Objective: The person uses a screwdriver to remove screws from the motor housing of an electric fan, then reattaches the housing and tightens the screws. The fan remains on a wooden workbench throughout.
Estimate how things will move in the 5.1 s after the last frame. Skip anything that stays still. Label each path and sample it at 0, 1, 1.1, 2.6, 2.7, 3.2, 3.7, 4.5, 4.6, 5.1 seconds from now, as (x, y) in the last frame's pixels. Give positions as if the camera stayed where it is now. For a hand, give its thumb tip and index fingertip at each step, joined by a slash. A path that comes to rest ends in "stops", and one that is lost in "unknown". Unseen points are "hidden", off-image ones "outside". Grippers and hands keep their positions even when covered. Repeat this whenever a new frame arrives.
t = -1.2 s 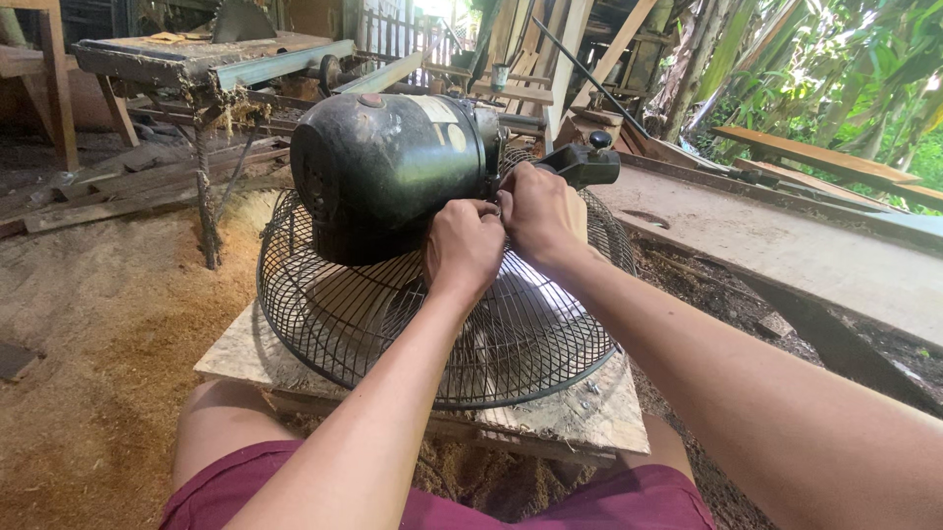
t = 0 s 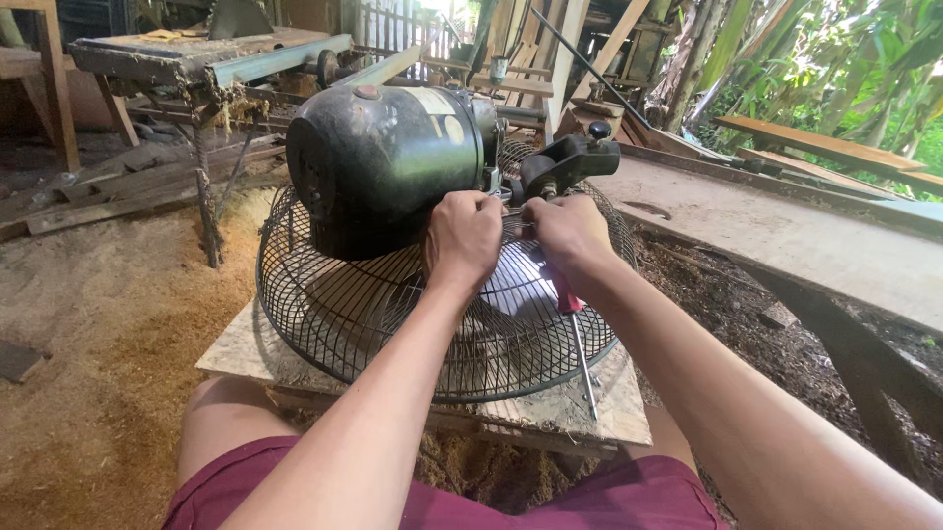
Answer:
red-handled screwdriver: (570, 312) (578, 334) (580, 336) (581, 350) (580, 348) (601, 287) (596, 251) (585, 232) (584, 225) (588, 241)
left hand: (490, 195)/(500, 211) (511, 208)/(518, 221) (512, 218)/(522, 215) (424, 255)/(432, 228) (415, 248)/(429, 234) (327, 311)/(328, 307) (340, 325)/(340, 359) (332, 320)/(323, 328) (324, 322)/(315, 324) (270, 311)/(266, 293)
right hand: (528, 210)/(523, 234) (527, 229)/(522, 239) (527, 233)/(525, 241) (528, 252)/(528, 256) (533, 250)/(530, 246) (585, 198)/(579, 201) (602, 146)/(598, 166) (598, 136)/(589, 151) (597, 128)/(588, 146) (598, 141)/(594, 153)

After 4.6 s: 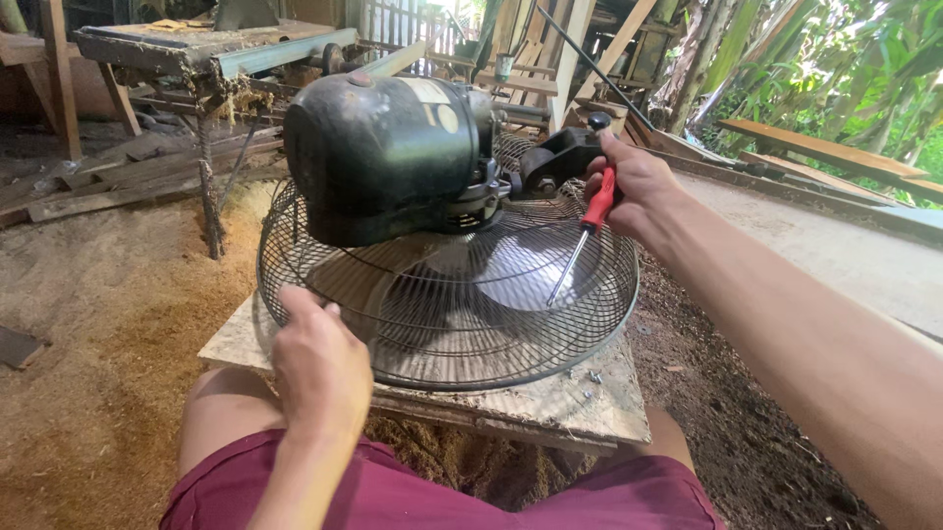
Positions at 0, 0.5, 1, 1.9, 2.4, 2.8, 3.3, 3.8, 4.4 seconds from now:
black electric fan with wire cage: (441, 221) (438, 219) (444, 228) (436, 228) (436, 228) (437, 226) (445, 239) stops
red-handled screwdriver: (591, 224) (595, 239) (598, 286) (634, 302) (670, 316) (673, 318) (696, 356) (716, 375) (697, 313)
left hand: (329, 312)/(320, 314) (274, 300)/(271, 281) (253, 272)/(256, 254) (205, 264)/(220, 290) (228, 282)/(227, 292) (233, 268)/(238, 282) (234, 257)/(242, 271) (229, 243)/(240, 257) (224, 292)/(237, 324)
right hand: (608, 126)/(598, 143) (609, 139)/(604, 150) (615, 176)/(615, 185) (654, 184)/(635, 209) (616, 218)/(628, 252) (608, 229)/(630, 267) (626, 264)/(644, 294) (626, 273)/(646, 309) (622, 219)/(633, 263)

